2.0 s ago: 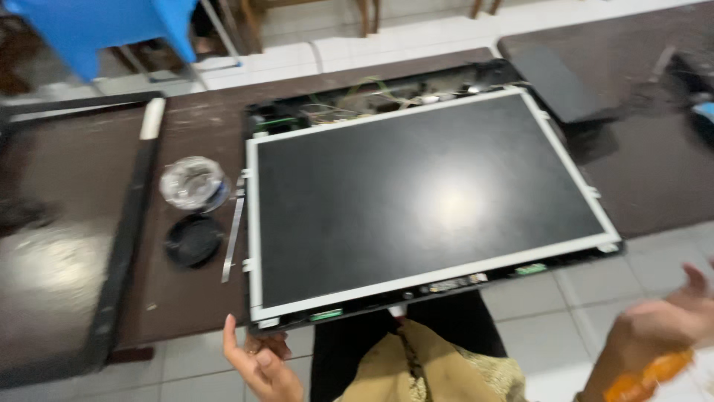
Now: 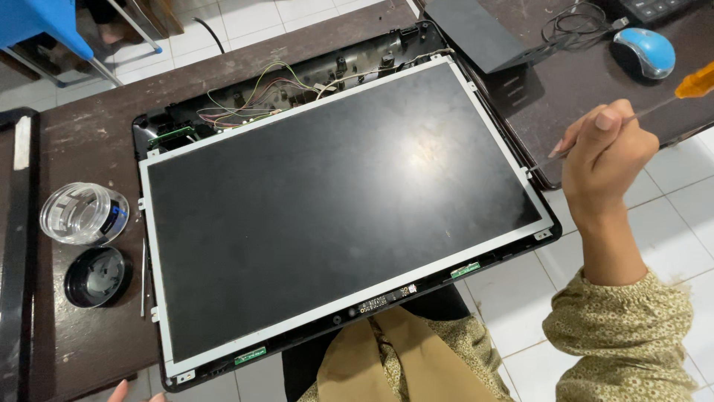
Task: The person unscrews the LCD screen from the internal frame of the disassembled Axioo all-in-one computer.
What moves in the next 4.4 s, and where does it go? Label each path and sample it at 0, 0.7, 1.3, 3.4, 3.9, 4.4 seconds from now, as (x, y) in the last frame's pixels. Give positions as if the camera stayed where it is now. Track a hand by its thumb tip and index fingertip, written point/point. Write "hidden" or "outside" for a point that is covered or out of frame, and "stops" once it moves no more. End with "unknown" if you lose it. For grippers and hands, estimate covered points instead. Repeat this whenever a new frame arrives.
orange-handled screwdriver: (667, 102) (637, 92) (627, 95) (619, 84) (628, 91) (629, 86)
left hand: (100, 351)/(102, 372) (285, 327)/(278, 276) (507, 167)/(529, 118) (543, 168)/(551, 172) (539, 168)/(549, 168) (534, 164)/(562, 149)
right hand: (611, 117)/(569, 155) (573, 115)/(551, 153) (562, 130)/(554, 143) outside outside outside

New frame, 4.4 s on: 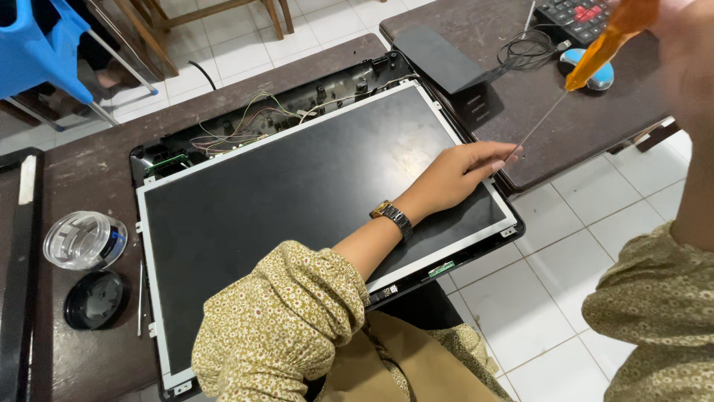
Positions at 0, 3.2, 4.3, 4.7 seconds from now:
orange-handled screwdriver: (568, 90) (551, 109) hidden hidden
left hand: (500, 164)/(522, 150) (502, 161)/(518, 158) (501, 179)/(511, 161) (515, 169)/(511, 165)

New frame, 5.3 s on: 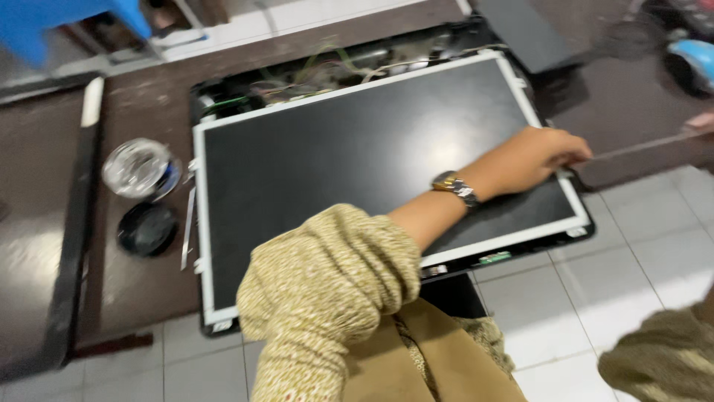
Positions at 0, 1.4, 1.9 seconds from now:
orange-handled screwdriver: (675, 138) outside (711, 128)
right hand: (681, 120)/(682, 137) outside outside

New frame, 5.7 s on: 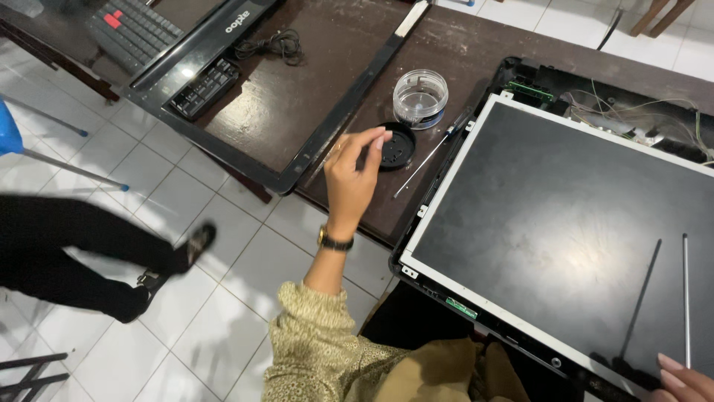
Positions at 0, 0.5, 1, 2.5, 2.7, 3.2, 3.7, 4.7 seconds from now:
orange-handled screwdriver: (687, 329) (680, 335) hidden (542, 21) (542, 26) (525, 35) (528, 30) (517, 32)
left hand: (381, 145)/(386, 135) (416, 259)/(416, 206) (442, 147)/(444, 127) (486, 102)/(496, 98) (489, 105)/(497, 100) (489, 105)/(489, 103) (488, 105)/(502, 88) (485, 105)/(490, 108)
right hand: (659, 394)/(646, 401) (677, 375)/(683, 347) unknown

